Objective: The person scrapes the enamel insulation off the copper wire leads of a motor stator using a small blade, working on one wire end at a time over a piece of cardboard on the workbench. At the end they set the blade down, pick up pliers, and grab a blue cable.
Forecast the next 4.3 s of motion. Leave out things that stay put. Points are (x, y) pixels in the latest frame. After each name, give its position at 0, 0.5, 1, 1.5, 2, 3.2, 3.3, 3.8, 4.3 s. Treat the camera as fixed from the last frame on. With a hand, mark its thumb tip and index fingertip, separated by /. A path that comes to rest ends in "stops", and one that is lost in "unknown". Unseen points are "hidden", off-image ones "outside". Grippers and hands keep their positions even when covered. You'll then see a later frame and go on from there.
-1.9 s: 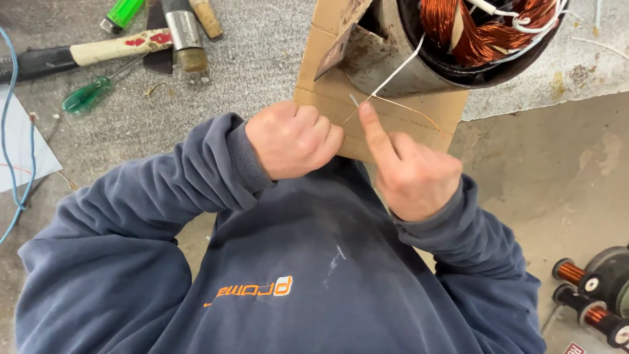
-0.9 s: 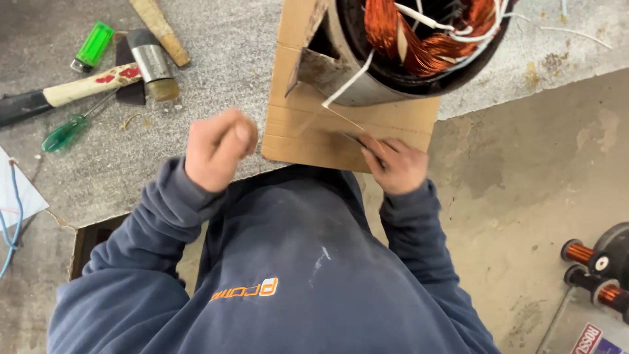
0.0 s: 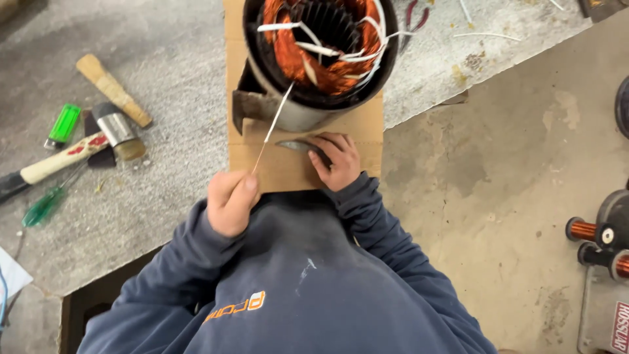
red and blue handled cutting pliers: hidden (388, 72) (415, 100) (369, 199) (320, 190) (298, 163) (298, 163) (295, 166) (283, 172)
copper wire lead with white sleeve: (267, 139) (248, 144) (276, 135) (290, 133) (295, 132) (293, 130) (292, 131) (288, 135) (282, 132)
left hand: (252, 179)/(248, 201) (144, 200)/(169, 205) (247, 174)/(261, 174) (257, 178)/(260, 182) (259, 176)/(274, 182) (261, 178)/(274, 176) (261, 177)/(272, 175) (258, 180)/(269, 176) (253, 188)/(261, 183)
right hand: (311, 151)/(311, 138) (381, 73)/(386, 51) (418, 103)/(424, 101) (409, 187)/(355, 196) (304, 204)/(299, 192) (283, 174)/(264, 150) (286, 175)/(264, 151) (289, 179)/(265, 155) (286, 179)/(262, 157)

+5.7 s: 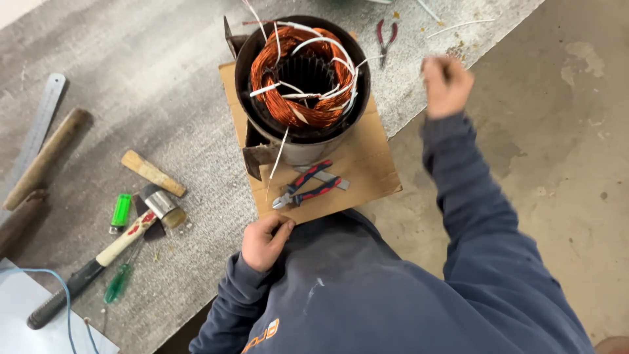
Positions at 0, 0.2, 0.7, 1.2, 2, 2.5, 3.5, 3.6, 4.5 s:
red and blue handled cutting pliers: (305, 187) (305, 187) (305, 187) (270, 191) (198, 220) (203, 231) stops
copper wire lead with white sleeve: (273, 171) (273, 171) (273, 171) (273, 171) (273, 171) (285, 191) (196, 219) stops
left hand: (291, 224)/(290, 223) (292, 224)/(290, 222) (280, 217)/(274, 202) (256, 213)/(260, 183) (262, 193)/(251, 176) (321, 191)/(320, 180) (427, 219)/(412, 221) (428, 217)/(414, 218) (283, 254)/(281, 248)
right hand: (432, 61)/(427, 66) outside (410, 89)/(405, 97) (347, 121)/(346, 121) (362, 124)/(364, 123) (367, 125)/(367, 125) (410, 180)/(409, 178) (414, 186)/(410, 184) (326, 219)/(324, 213)

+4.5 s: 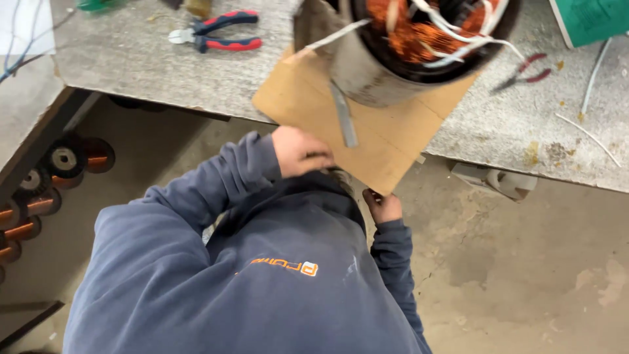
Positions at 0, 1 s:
blue cable: (12, 39) (117, 47)
left hand: (326, 166)/(329, 162) (142, 61)/(131, 46)
right hand: (365, 192)/(369, 188) (331, 187)/(330, 172)

